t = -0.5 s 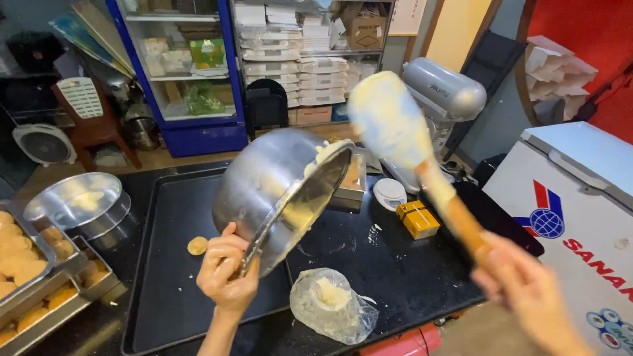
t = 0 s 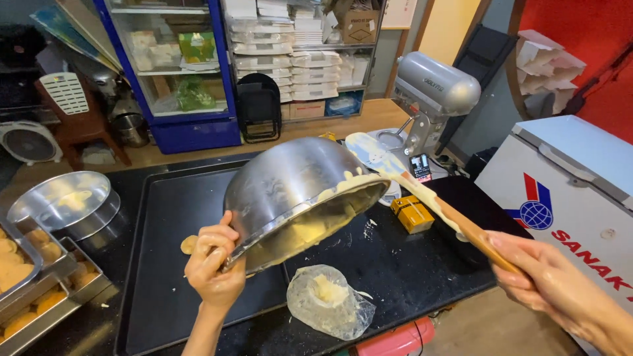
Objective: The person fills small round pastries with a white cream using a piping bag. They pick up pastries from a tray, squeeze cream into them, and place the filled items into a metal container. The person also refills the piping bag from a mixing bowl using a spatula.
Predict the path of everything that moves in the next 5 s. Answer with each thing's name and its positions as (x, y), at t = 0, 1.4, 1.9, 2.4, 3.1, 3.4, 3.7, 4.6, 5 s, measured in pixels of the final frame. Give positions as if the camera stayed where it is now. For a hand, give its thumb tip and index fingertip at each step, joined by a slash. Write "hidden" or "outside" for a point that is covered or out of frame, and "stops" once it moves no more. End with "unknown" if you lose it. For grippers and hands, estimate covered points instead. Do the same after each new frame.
stainless steel mixing bowl: (302, 205) (266, 193) (274, 184) (295, 182) (292, 244) (263, 226) (263, 221) (248, 224) (256, 203)
blue spatula with wooden handle: (430, 200) (416, 188) (356, 189) (287, 153) (233, 258) (323, 161) (336, 205) (338, 189) (343, 218)
left hand: (242, 237)/(231, 257) (203, 219)/(192, 193) (229, 170)/(204, 199) (166, 175)/(221, 161) (235, 136)/(249, 152) (208, 124)/(225, 168) (222, 107)/(221, 153) (229, 113)/(235, 160) (231, 136)/(182, 173)
right hand: (488, 237)/(473, 251) (484, 235)/(475, 222) (417, 195)/(373, 181) (334, 138)/(334, 139) (237, 232)/(232, 207) (384, 139)/(359, 149) (387, 179)/(339, 179) (409, 181)/(354, 169) (390, 245)/(379, 220)

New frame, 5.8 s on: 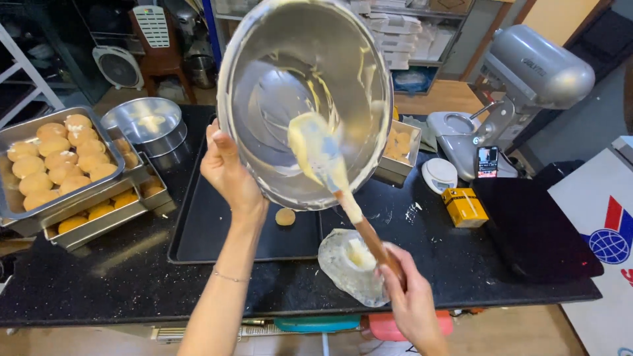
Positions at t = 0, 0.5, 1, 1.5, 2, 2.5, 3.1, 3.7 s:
stainless steel mixing bowl: (305, 104) (293, 101) (342, 118) (365, 135) (330, 140) (350, 168) (338, 191) (338, 189)
blue spatula with wooden handle: (349, 205) (412, 250) (387, 189) (395, 246) (392, 301) (400, 351) (361, 204) (358, 204)
left hand: (220, 136)/(252, 139) (235, 133)/(242, 164) (300, 142)/(272, 166) (307, 137)/(305, 149) (287, 137)/(286, 134) (305, 158)/(306, 166) (287, 185)/(289, 201) (403, 299)/(392, 290)
right hand: (385, 271)/(384, 250) (478, 289)/(459, 263) (440, 219)/(428, 197) (451, 270)/(427, 255) (429, 347)/(429, 326) outside (399, 209)/(399, 203) (408, 225)/(421, 207)

